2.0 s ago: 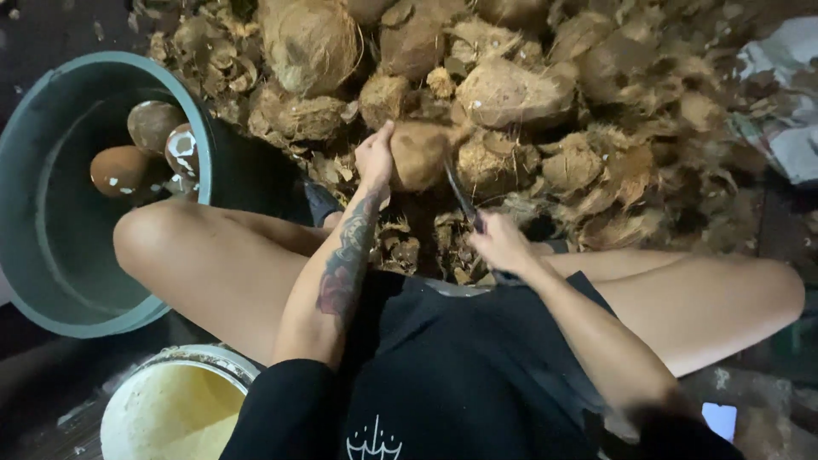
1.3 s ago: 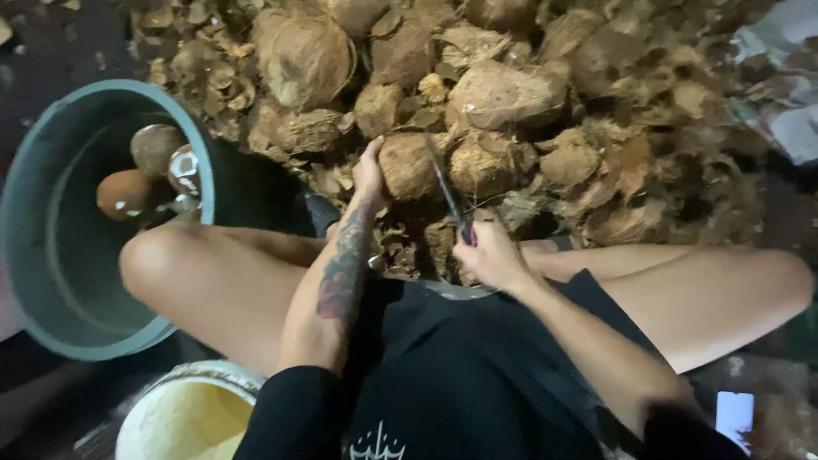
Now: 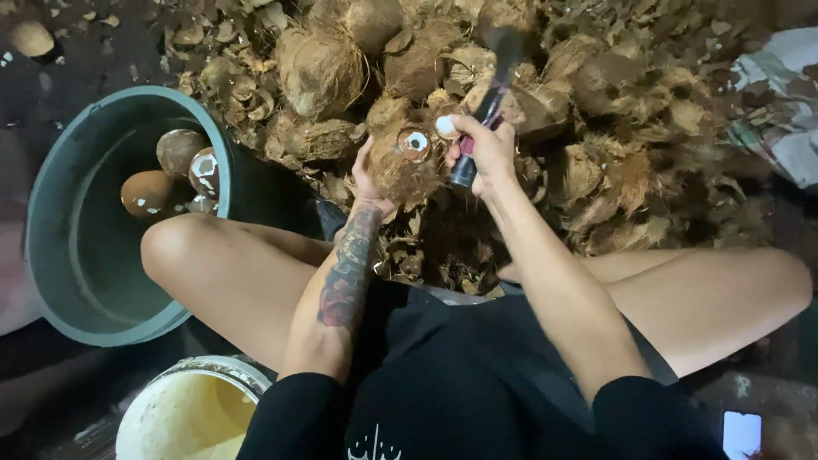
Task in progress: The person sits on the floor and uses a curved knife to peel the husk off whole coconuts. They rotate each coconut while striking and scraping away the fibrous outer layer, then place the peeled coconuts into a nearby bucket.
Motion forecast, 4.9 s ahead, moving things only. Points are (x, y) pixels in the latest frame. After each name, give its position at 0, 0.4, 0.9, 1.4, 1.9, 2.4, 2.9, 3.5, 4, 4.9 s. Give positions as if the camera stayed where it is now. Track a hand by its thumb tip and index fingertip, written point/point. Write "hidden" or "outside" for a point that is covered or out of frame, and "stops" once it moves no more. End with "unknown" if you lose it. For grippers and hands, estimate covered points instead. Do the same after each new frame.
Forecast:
brown husked coconut: (405, 158) (380, 149) (215, 78) outside outside outside outside outside stops
curved knife: (491, 102) (543, 51) (452, 35) (150, 391) (213, 433) (225, 393) (238, 356) (244, 361) stops
small white coconut piece: (446, 125) (500, 61) hidden hidden hidden hidden hidden hidden hidden hidden
left hand: (370, 133)/(399, 133) (338, 138)/(370, 123) (140, 101)/(162, 58) outside outside outside outside outside stops
right hand: (452, 116)/(464, 122) (504, 57)/(500, 61) (433, 109)/(446, 110) (264, 404)/(262, 406) (256, 421)/(262, 420) (249, 364)/(251, 351) (260, 319)/(247, 318) (270, 322)/(253, 322) stops

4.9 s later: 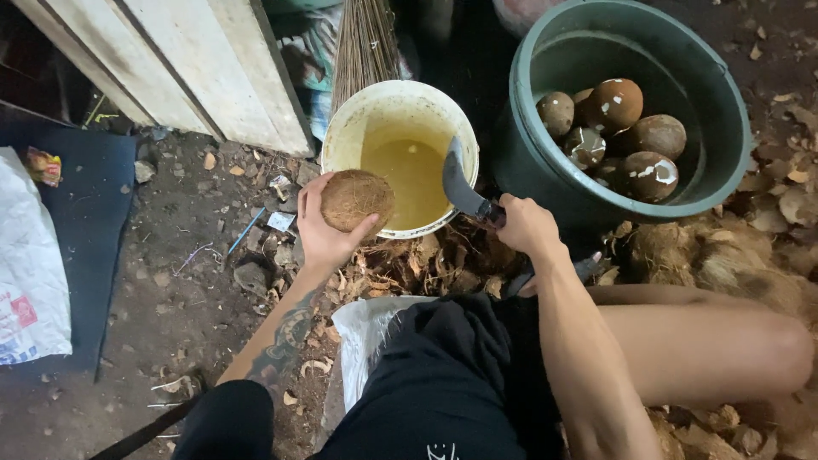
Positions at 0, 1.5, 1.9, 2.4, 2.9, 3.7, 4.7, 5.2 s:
brown husked coconut: (357, 202) (356, 201) (358, 201) (356, 201) (357, 202) (357, 198) (370, 187) (360, 167)
left hand: (378, 219)/(332, 175) (377, 216)/(331, 176) (376, 218)/(331, 177) (375, 217)/(329, 176) (375, 218)/(330, 177) (375, 213)/(332, 172) (391, 200)/(360, 154) (390, 187)/(369, 131)

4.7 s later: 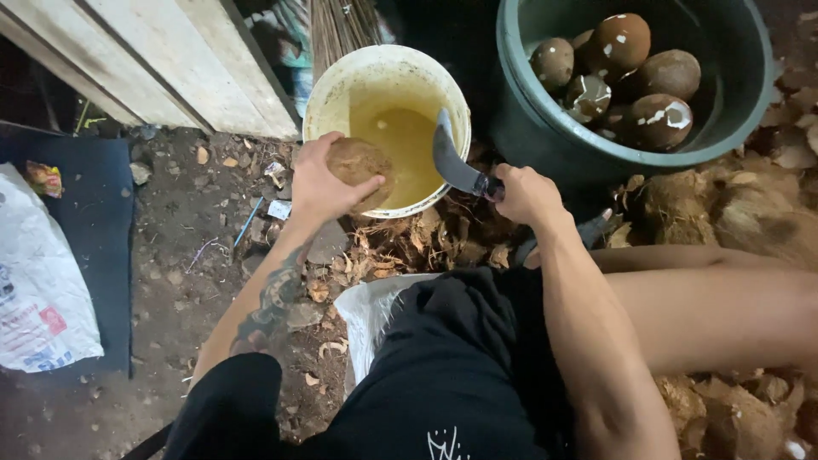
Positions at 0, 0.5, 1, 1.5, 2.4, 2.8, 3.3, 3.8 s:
brown husked coconut: (358, 171) (345, 152) (329, 140) (324, 142) (335, 139) (334, 144) (336, 143) (347, 130)
left hand: (381, 183)/(343, 138) (378, 170)/(350, 112) (346, 128)/(327, 99) (361, 148)/(331, 104) (369, 158)/(337, 86) (366, 164)/(340, 104) (348, 166)/(342, 117) (365, 153)/(351, 102)

